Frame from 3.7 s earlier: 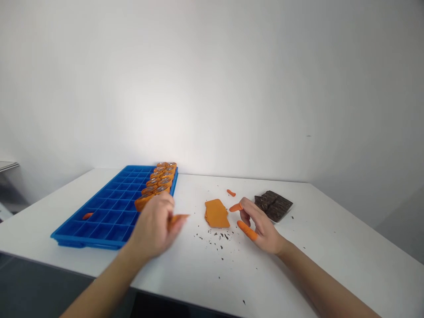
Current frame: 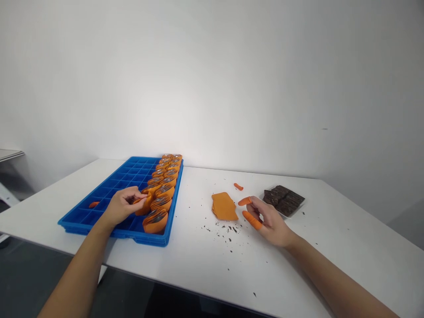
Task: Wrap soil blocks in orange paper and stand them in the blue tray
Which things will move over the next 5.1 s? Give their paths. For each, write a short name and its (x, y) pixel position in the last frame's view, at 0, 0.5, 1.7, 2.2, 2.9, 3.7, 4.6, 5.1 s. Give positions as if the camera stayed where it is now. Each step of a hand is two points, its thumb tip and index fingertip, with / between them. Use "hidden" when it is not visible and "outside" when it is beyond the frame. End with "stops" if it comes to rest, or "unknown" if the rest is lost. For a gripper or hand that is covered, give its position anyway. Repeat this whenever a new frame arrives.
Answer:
orange paper wrapper: (225, 207) (225, 207) (225, 207) (228, 211) (235, 213) (238, 217) (234, 215) (237, 216)
left hand: (145, 198)/(144, 202) (148, 203)/(144, 207) (234, 214)/(222, 207) (236, 223)/(225, 223) (238, 209)/(238, 212) (246, 219)/(252, 220) (237, 216)/(240, 217) (240, 218)/(222, 220)
right hand: (243, 211)/(240, 208) (243, 211)/(246, 214) (253, 203)/(242, 199) (251, 210)/(241, 208) (244, 212)/(250, 221) (243, 217)/(254, 225) (274, 199)/(276, 198) (278, 205)/(279, 207)

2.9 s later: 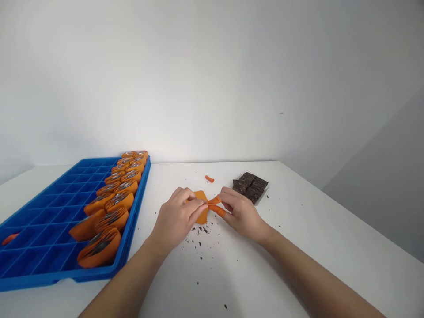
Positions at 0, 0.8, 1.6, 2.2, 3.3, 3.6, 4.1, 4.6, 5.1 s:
orange paper wrapper: (203, 208) (205, 213) (202, 209) (205, 210) (209, 212) (209, 213) (212, 217) stops
dark soil block: hidden hidden (247, 187) (247, 187) (250, 188) (249, 187) (232, 206) (233, 208) (228, 212)
left hand: (204, 204)/(206, 206) (212, 215)/(218, 214) (206, 210)/(209, 211) (208, 211)/(189, 218) (211, 215)/(199, 221) (212, 216)/(201, 221) (217, 223)/(203, 216) stops
right hand: (211, 204)/(218, 211) (210, 213)/(222, 216) (240, 183)/(242, 181) (244, 188)/(245, 190) (246, 187)/(247, 187) (243, 184)/(249, 190) (233, 205)/(243, 209) (233, 211)/(245, 213) (228, 216)/(240, 215)

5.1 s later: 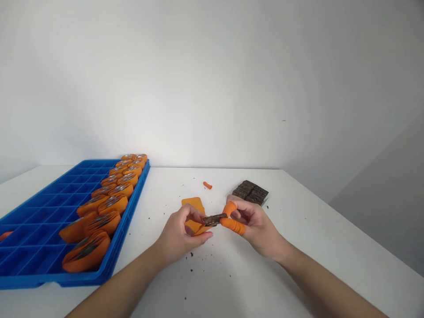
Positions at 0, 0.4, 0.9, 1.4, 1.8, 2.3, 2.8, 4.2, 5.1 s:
dark soil block: (214, 220) (216, 223) (217, 225) (214, 221) (210, 222) (205, 221) (204, 219) (200, 226) (199, 225)
left hand: (210, 234)/(197, 222) (211, 234)/(199, 221) (212, 235)/(199, 222) (213, 238)/(199, 222) (209, 234)/(203, 221) (207, 230)/(200, 222) (207, 228)/(199, 221) (202, 232)/(199, 222) (209, 232)/(201, 226)
right hand: (218, 224)/(233, 225) (221, 227)/(232, 226) (224, 228)/(232, 227) (225, 223)/(227, 223) (223, 226)/(224, 222) (213, 225)/(215, 222) (212, 230)/(209, 220) (210, 231)/(210, 230) (213, 227)/(215, 221)

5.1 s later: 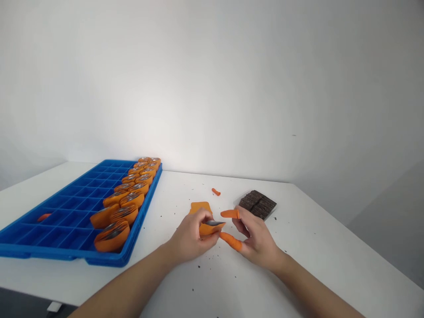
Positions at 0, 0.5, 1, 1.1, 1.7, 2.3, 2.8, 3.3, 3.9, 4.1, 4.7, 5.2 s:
orange paper wrapper: (209, 228) (209, 229) (210, 229) (210, 230) (214, 227) (212, 221) (230, 292) hidden hidden hidden hidden hidden
left hand: (218, 235)/(211, 228) (218, 235)/(209, 225) (219, 232)/(217, 229) (220, 231)/(218, 230) (220, 229)/(217, 227) (214, 224)/(211, 221) (231, 303)/(228, 294) unknown
right hand: (222, 229)/(225, 224) (223, 227)/(225, 231) (224, 226)/(227, 229) (224, 225)/(227, 230) (228, 219)/(234, 232) (227, 213)/(226, 225) (255, 287)/(259, 309) unknown

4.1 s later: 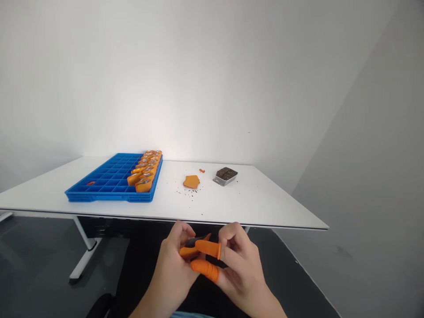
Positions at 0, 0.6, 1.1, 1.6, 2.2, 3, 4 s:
orange paper wrapper: (191, 250) (191, 257) (193, 255) (194, 259) (114, 174) (133, 176) (134, 176)
left hand: (205, 252)/(193, 242) (200, 261)/(195, 242) (200, 261)/(196, 244) (208, 258)/(208, 258) (113, 168)/(117, 171) (137, 172)/(137, 174) (137, 174)/(137, 178)
right hand: (198, 258)/(200, 248) (198, 259)/(213, 267) (197, 258)/(208, 259) (200, 254)/(209, 257) (260, 221)/(256, 211) (284, 221)/(302, 241) (268, 220)/(287, 237)

